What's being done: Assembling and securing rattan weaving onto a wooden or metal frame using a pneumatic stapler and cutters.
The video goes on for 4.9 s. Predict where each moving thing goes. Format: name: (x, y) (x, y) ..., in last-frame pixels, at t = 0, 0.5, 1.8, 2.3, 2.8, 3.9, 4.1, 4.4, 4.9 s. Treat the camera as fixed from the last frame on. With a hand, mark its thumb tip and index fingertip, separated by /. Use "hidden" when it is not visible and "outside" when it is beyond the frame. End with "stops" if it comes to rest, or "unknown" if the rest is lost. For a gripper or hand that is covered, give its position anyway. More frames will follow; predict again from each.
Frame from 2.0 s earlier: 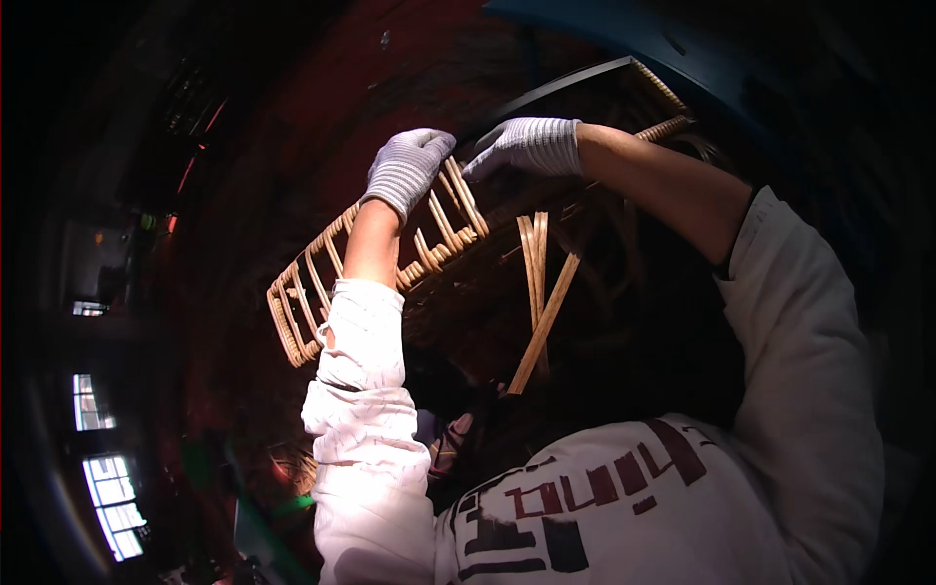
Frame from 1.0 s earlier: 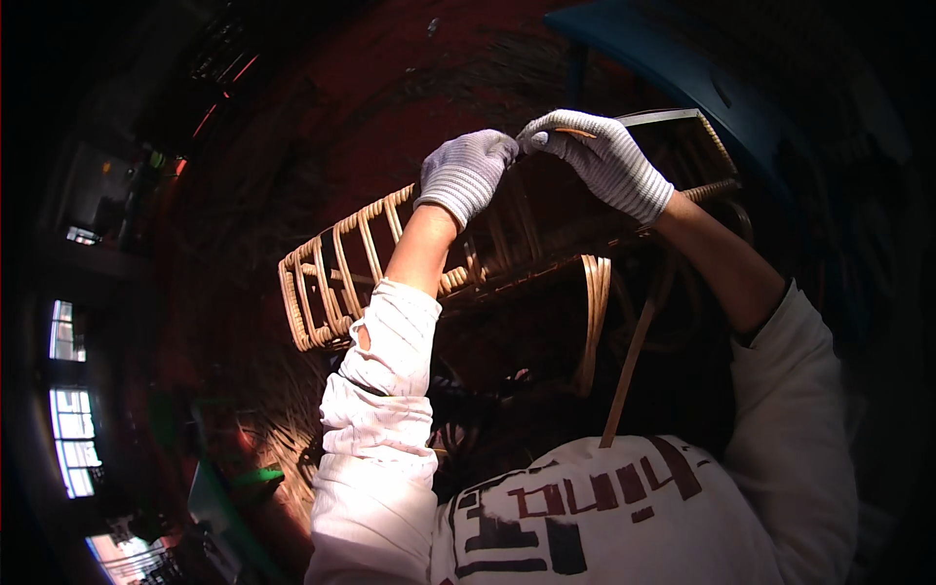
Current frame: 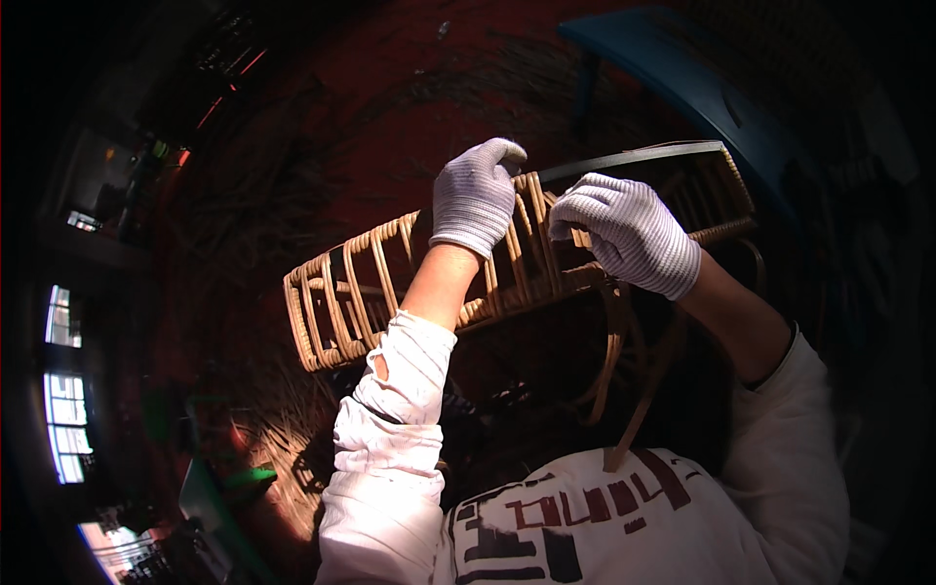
rattan-wrapped metal frame: (519, 271) (533, 261) (520, 276) (524, 263) (560, 269) (549, 273) (549, 274) (554, 272) (584, 259)
rattan strip: (570, 227) (561, 109) (570, 180) (525, 105) (539, 149) (583, 182) (592, 203) (566, 140) (573, 153)
left hand: (493, 159)/(518, 153) (519, 160)/(529, 160) (525, 170)/(539, 168) (520, 163)/(522, 162) (576, 178)/(560, 159) (565, 168)/(556, 171) (565, 172)/(558, 174) (558, 171)/(548, 169) (590, 172)/(587, 154)
right hand: (573, 213)/(559, 215) (544, 88)/(536, 108) (575, 167)/(563, 196) (497, 49)/(500, 78) (510, 107)/(525, 119) (600, 195)/(595, 187) (611, 216)/(607, 212) (569, 133)/(567, 126) (567, 148)/(565, 146)

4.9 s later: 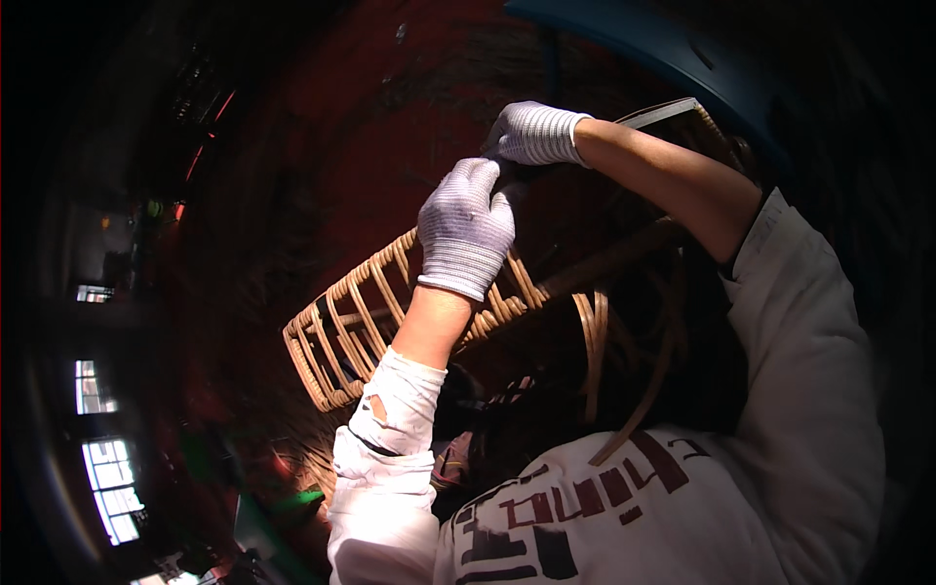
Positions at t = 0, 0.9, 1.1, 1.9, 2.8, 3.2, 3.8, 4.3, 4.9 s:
rattan-wrapped metal frame: (516, 278) (501, 269) (497, 270) (517, 250) (646, 182) (632, 201) (519, 262) (481, 288) (475, 291)
pneumatic stapler: hidden hidden hidden hidden (797, 129) (806, 146) (859, 162) (655, 158) (641, 160)
rattan strip: (494, 164) (511, 169) (501, 169) (494, 147) (586, 129) (555, 161) (504, 217) (489, 240) hidden
left hand: (506, 186)/(499, 168) (504, 168)/(499, 158) (491, 166)/(497, 162) (512, 159)/(491, 145) (590, 112)/(585, 123) (592, 123)/(588, 130) (515, 165)/(508, 177) (491, 184)/(483, 190) (485, 179)/(477, 186)
right hand: (492, 157)/(494, 153) (533, 191)/(529, 185) (518, 178)/(517, 172) (506, 137)/(510, 128) (842, 147)/(852, 152) (813, 141)/(821, 123) (898, 174)/(890, 181) (551, 255)/(574, 251) (519, 242)/(550, 240)

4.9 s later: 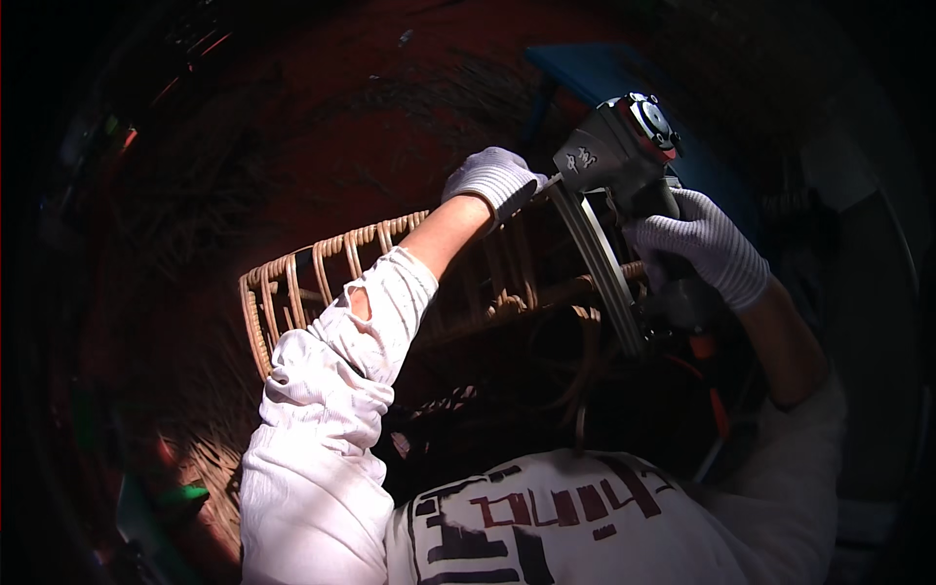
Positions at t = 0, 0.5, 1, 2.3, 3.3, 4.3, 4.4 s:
rattan-wrapped metal frame: (490, 278) (497, 279) (508, 277) (655, 235) (560, 277) (567, 280) (569, 282)
pneumatic stapler: (629, 212) (629, 201) (623, 188) (735, 204) stops
pink-handled cutters: (811, 291) (811, 291) (811, 291) (811, 291) (681, 210) (647, 207) (649, 210)
rattan strip: hidden hidden (543, 193) (634, 178) (577, 202) (580, 206) (582, 208)
left hand: (547, 176)/(522, 182) (549, 175)/(526, 178) (537, 153)/(522, 167) (636, 158)/(628, 173) (556, 205)/(544, 196) (566, 204)/(555, 203) (569, 206)/(558, 206)
right hand: (636, 226)/(639, 237) (624, 225)/(639, 240) (637, 221)/(665, 242) (785, 235)/(794, 237) (681, 233)/(666, 188) (636, 215)/(611, 191) (637, 216)/(613, 193)

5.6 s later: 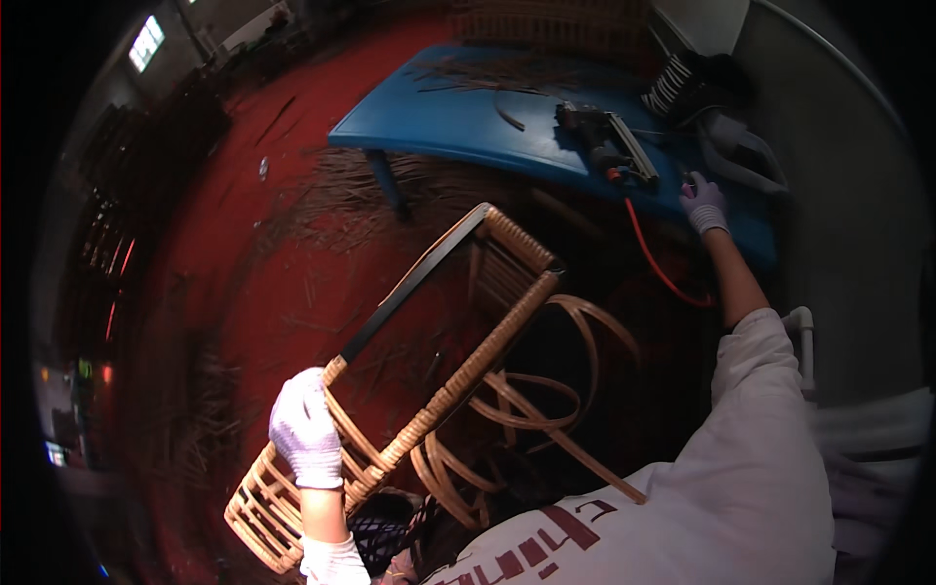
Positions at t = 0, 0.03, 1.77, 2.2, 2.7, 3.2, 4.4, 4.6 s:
rattan-wrapped metal frame: (392, 409) (396, 407) (346, 489) (340, 483) (337, 480) (355, 473) stops
rattan strip: hidden hidden (353, 350) (313, 316) (306, 310) (293, 321) (373, 408) (362, 407)
left hand: (312, 380)/(318, 375) (312, 381)/(319, 375) (297, 431)/(296, 421) (296, 425)/(296, 421) (295, 424)/(294, 416) (333, 408)/(311, 393) (336, 400)/(329, 386) (331, 397)/(326, 383)
right hand: (683, 191)/(693, 173) (684, 191)/(694, 173) (302, 396)/(301, 389) (294, 376)/(300, 364) (298, 371)/(304, 359) (302, 370)/(324, 358) (380, 429)/(355, 436) (363, 438)/(340, 442)

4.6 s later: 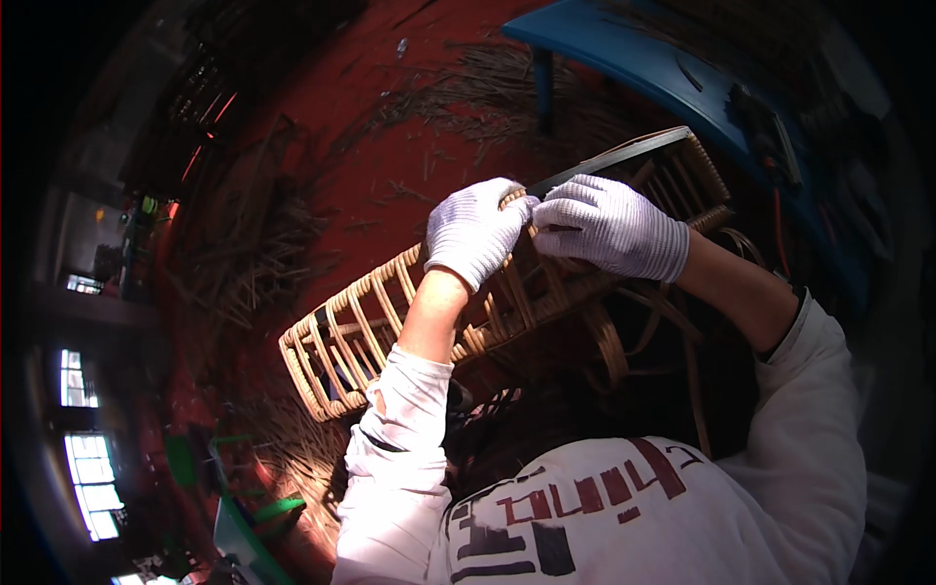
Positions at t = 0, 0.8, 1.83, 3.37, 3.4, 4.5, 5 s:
rattan-wrapped metal frame: (509, 292) (503, 288) (524, 275) (438, 345) (426, 349) (497, 288) (529, 273)
rattan strip: (535, 234) (491, 132) (557, 219) (495, 167) (497, 174) (537, 199) (566, 200)
left hand: (531, 200)/(516, 192) (511, 200)/(499, 187) (547, 189)/(534, 188) (512, 239)/(502, 212) (516, 249)/(506, 223) (517, 163)/(523, 168) (517, 167)/(534, 161)
right hand: (561, 246)/(540, 239) (495, 151)/(501, 147) (586, 217)/(554, 211) (508, 191)/(516, 193) (509, 197)/(519, 198) (578, 223)/(557, 210) (588, 220)/(580, 211)

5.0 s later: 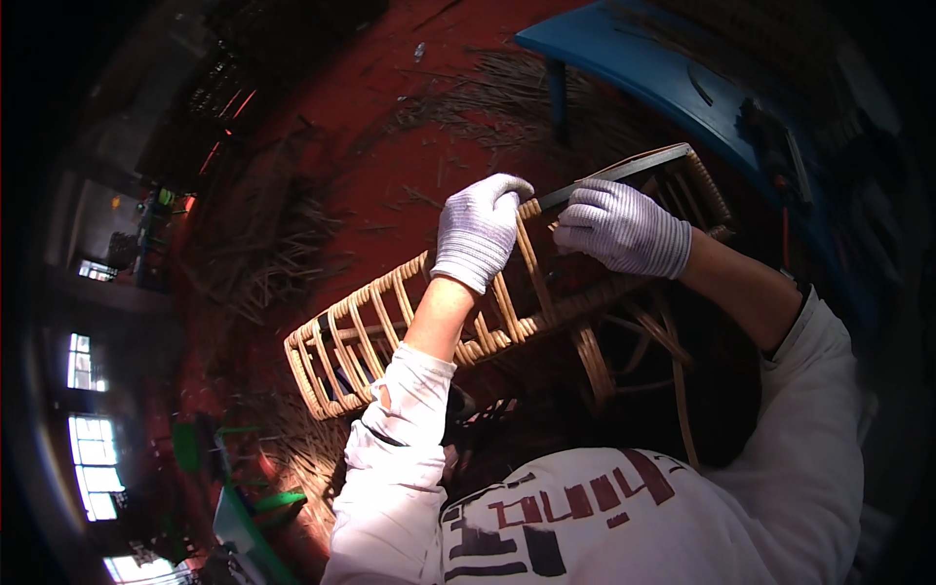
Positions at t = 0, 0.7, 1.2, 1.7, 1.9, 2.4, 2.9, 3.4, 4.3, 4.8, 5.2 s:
rattan-wrapped metal frame: (515, 295) (512, 285) (582, 255) (577, 252) (567, 258) (507, 292) (473, 321) (474, 315) (504, 277) (611, 213) (648, 206)
pneumatic stapler: (772, 149) (772, 149) (772, 149) (781, 143) (771, 130) (815, 193) (577, 260) (582, 246) (749, 157) (791, 148) (794, 145)
rattan strip: (551, 227) (527, 180) (567, 157) (567, 165) (557, 168) (529, 192) (513, 218) (518, 224) (538, 193) (585, 160) (604, 159)
left hand: (506, 193)/(524, 186) (525, 183)/(521, 178) (584, 170)/(563, 182) (577, 171)/(563, 183) (569, 170)/(557, 189) (539, 186)/(533, 188) (513, 205)/(509, 201) (515, 204)/(509, 199) (537, 164)/(527, 177) (589, 128)/(579, 143) (602, 129)/(599, 145)
right hand: (572, 246)/(564, 237) (535, 170)/(531, 162) (730, 61)/(728, 58) (762, 139)/(778, 129) (772, 144)/(786, 130) (834, 213)/(815, 190) (544, 292)/(564, 292) (546, 280)/(554, 270) (743, 135)/(752, 165) (788, 158)/(796, 155) (833, 190)/(850, 188)

